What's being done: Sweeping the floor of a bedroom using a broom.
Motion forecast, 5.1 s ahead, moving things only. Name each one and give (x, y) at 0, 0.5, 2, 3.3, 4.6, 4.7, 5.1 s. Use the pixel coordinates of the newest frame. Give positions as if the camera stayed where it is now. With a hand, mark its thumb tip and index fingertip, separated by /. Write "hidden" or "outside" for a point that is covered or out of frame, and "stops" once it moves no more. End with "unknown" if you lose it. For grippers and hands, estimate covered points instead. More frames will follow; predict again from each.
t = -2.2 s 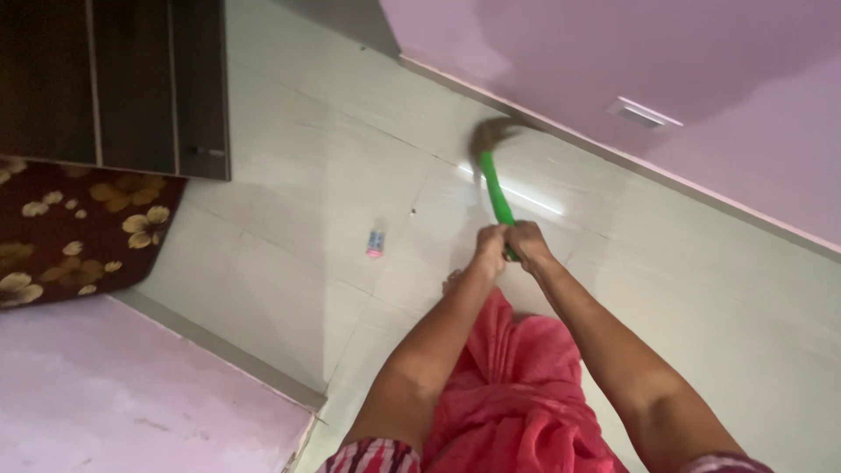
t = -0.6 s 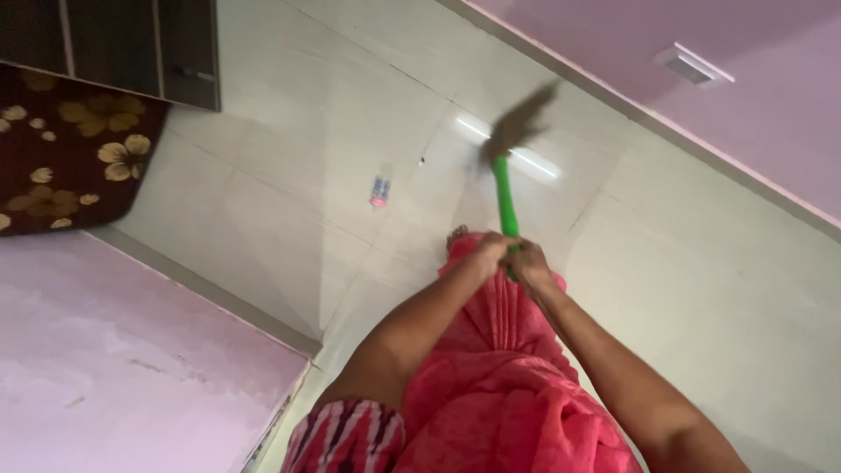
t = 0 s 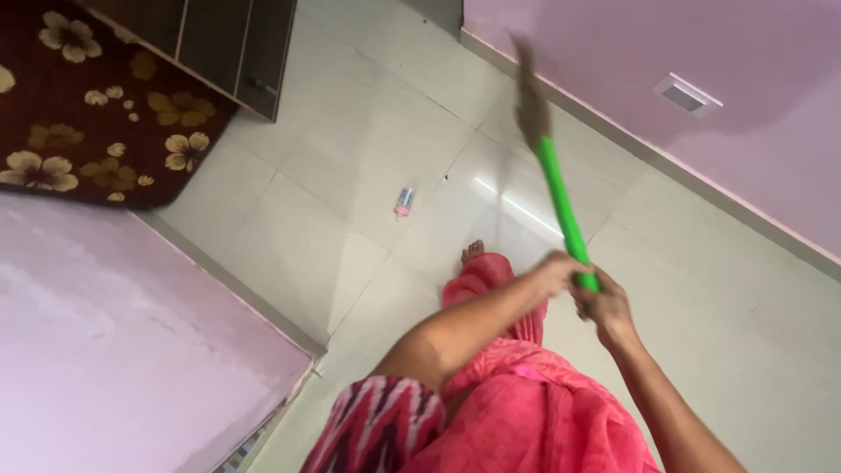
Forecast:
grass broom with green handle: (551, 160) (616, 329) (476, 54) (502, 89) (392, 109) (364, 121) (339, 275)
left hand: (591, 266)/(591, 267) (630, 382)/(625, 389) (528, 80)/(537, 84) (601, 76)/(609, 75) (463, 110)/(471, 116) (448, 125)/(451, 128) (396, 237)/(395, 240)
right hand: (577, 290)/(576, 272) (605, 380)/(603, 384) (528, 79)/(522, 87) (588, 79)/(577, 80) (470, 121)/(459, 120) (464, 132)/(445, 126) (401, 229)/(390, 231)

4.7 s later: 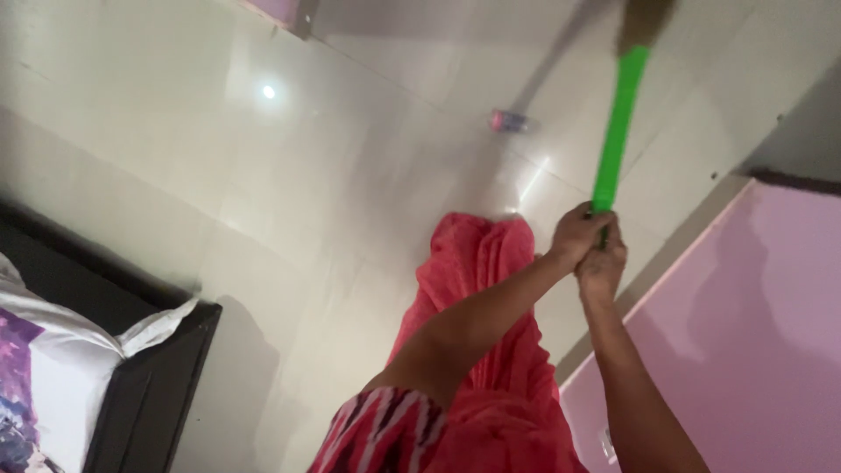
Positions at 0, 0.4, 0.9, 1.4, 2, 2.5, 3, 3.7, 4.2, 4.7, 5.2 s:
grass broom with green handle: (627, 85) (394, 75) (587, 42) (730, 75) (721, 191) (663, 236) (685, 261) (489, 164) (421, 87) outside outside
small bottle with pink cap: (509, 121) (509, 121) (509, 121) (509, 121) (509, 121) (509, 121) (509, 121) (393, 106) (340, 101) stops
left hand: (610, 215)/(606, 213) (456, 145)/(454, 142) (605, 145)/(609, 144) (684, 202)/(678, 213) (728, 287)/(714, 289) (706, 331)/(686, 332) (735, 355)/(713, 345) (609, 195)/(596, 203) (557, 131)/(552, 111) outside outside
right hand: (599, 239)/(608, 210) (465, 160)/(462, 142) (601, 145)/(592, 132) (672, 220)/(670, 205) (689, 293)/(681, 292) (679, 367)/(687, 350) (692, 374)/(695, 365) (584, 249)/(582, 228) (553, 123)/(532, 99) outside outside

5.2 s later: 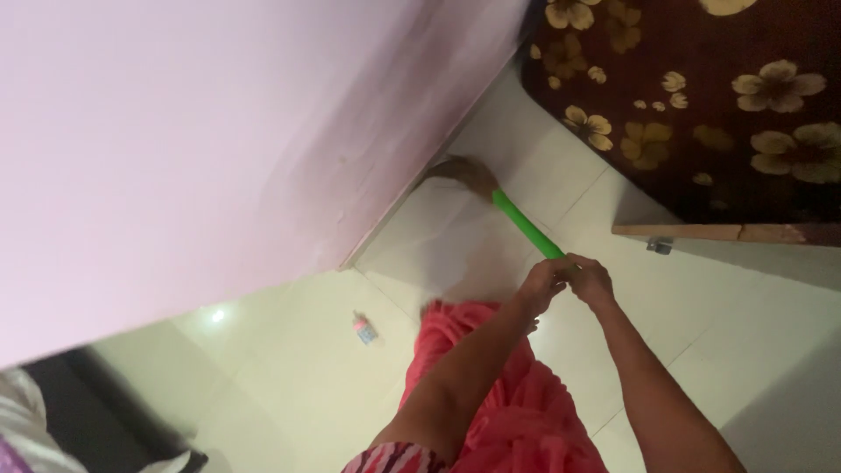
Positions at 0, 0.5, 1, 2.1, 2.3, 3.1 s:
grass broom with green handle: (507, 206) (523, 191) (512, 163) (656, 371) (689, 398) (731, 423)
left hand: (566, 260)/(573, 264) (551, 291)/(544, 290) (519, 239)/(503, 228) (604, 469)/(604, 459) outside/(620, 461) outside
right hand: (565, 270)/(562, 261) (533, 313)/(539, 293) (500, 262)/(510, 252) (602, 453)/(607, 441) outside/(626, 470) outside

